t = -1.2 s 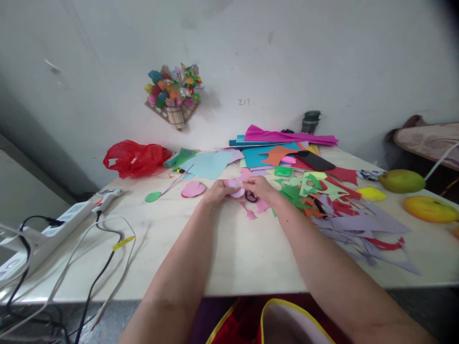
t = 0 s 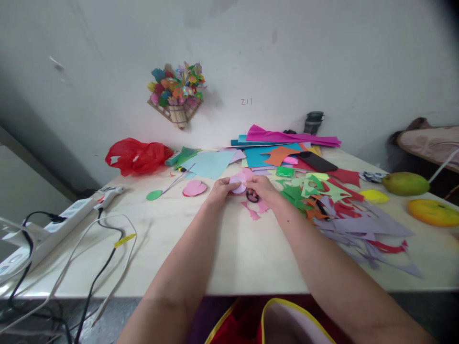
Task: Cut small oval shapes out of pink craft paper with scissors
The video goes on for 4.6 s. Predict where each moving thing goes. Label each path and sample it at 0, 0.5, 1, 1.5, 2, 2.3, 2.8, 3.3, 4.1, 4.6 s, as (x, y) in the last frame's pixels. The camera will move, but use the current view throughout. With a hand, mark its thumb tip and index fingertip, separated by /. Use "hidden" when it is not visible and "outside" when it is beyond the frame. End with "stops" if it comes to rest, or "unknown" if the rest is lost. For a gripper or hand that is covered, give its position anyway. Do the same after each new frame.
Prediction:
black-handled scissors: (248, 192) (248, 191) (247, 187) (247, 178) (242, 181) stops
small pink paper piece with pale oval template: (238, 183) (233, 178) (230, 178) (227, 177) stops
left hand: (242, 183)/(242, 184) (235, 179)/(234, 180) (233, 177)/(232, 177) (230, 175)/(229, 175) stops
right hand: (244, 184)/(247, 187) (253, 191)/(253, 187) (254, 191)/(250, 187) (247, 184)/(244, 179) (238, 183)/(243, 189) stops

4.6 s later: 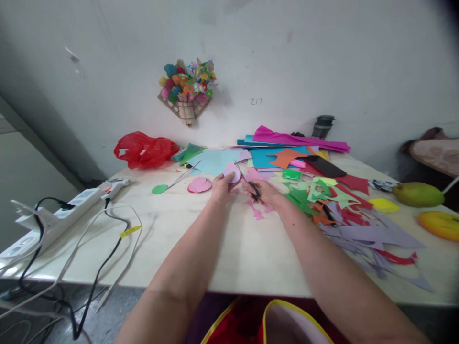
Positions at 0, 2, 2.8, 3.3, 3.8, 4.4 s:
black-handled scissors: (247, 182) hidden (259, 171) (253, 180) stops
small pink paper piece with pale oval template: (233, 174) (242, 180) (244, 180) (237, 176) stops
left hand: (235, 172)/(234, 171) (246, 181)/(245, 180) (248, 178)/(247, 177) (240, 174)/(239, 174) stops

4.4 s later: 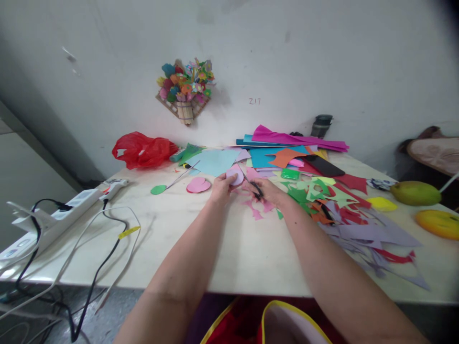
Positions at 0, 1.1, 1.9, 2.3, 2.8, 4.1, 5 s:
left hand: (238, 174)/(237, 173) (237, 176)/(235, 174) (240, 177)/(239, 175) (240, 177)/(239, 176) (239, 178)/(238, 176) (240, 180)/(241, 178) (242, 181)/(243, 182)

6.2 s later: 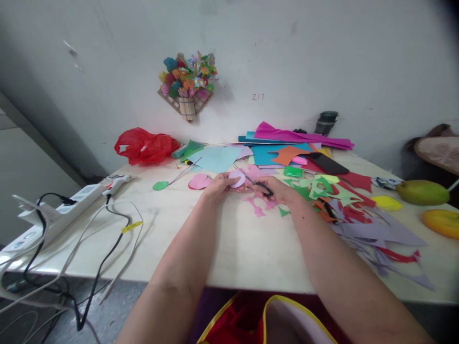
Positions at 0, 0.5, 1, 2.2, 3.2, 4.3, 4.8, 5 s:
left hand: (241, 178)/(243, 180) (241, 179)/(242, 180) (240, 181)/(242, 181) (240, 183)/(244, 182) (240, 186)/(243, 185) (242, 184)/(244, 184) (247, 181)/(248, 177) (250, 182)/(249, 173)
right hand: (251, 183)/(262, 189) (251, 186)/(262, 190) (252, 186)/(261, 191) (251, 186)/(261, 191) (253, 192)/(256, 192) (253, 192)/(254, 189) (257, 186)/(257, 184) (256, 186)/(257, 185)

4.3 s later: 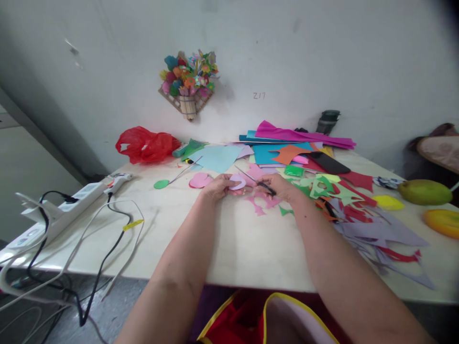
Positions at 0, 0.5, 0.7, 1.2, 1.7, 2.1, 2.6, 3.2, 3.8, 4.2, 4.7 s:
small pink paper piece with pale oval template: (238, 182) (242, 180) (243, 180) (249, 184) (247, 175) (238, 173) stops
left hand: (242, 182)/(244, 183) (247, 180)/(248, 176) (250, 181)/(249, 171) (256, 186)/(256, 178) (250, 173)/(245, 174) (241, 170)/(237, 172) stops
right hand: (253, 191)/(254, 188) (257, 185)/(258, 183) (256, 185)/(258, 184) (252, 181)/(254, 183) (251, 172)/(253, 177) (258, 182)/(257, 181) (259, 186)/(259, 182) (251, 179)/(253, 179) (249, 182)/(252, 187) (247, 183)/(252, 188) (244, 183)/(251, 188)

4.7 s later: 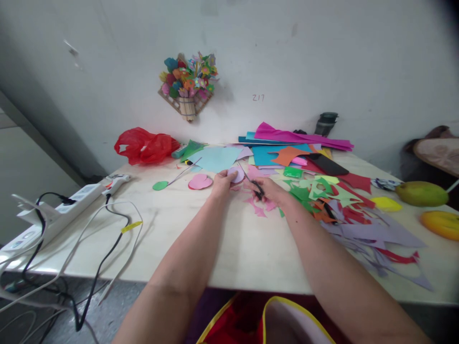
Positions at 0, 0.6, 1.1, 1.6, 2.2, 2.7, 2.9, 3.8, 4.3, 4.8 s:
right hand: (244, 185)/(250, 189) (245, 184)/(249, 189) (245, 185)/(250, 189) (245, 186)/(250, 188) (247, 187)/(252, 188) (246, 188)/(253, 188) (247, 188)/(254, 189) (248, 190)/(257, 190) (249, 192)/(255, 191) (252, 191)/(256, 191)

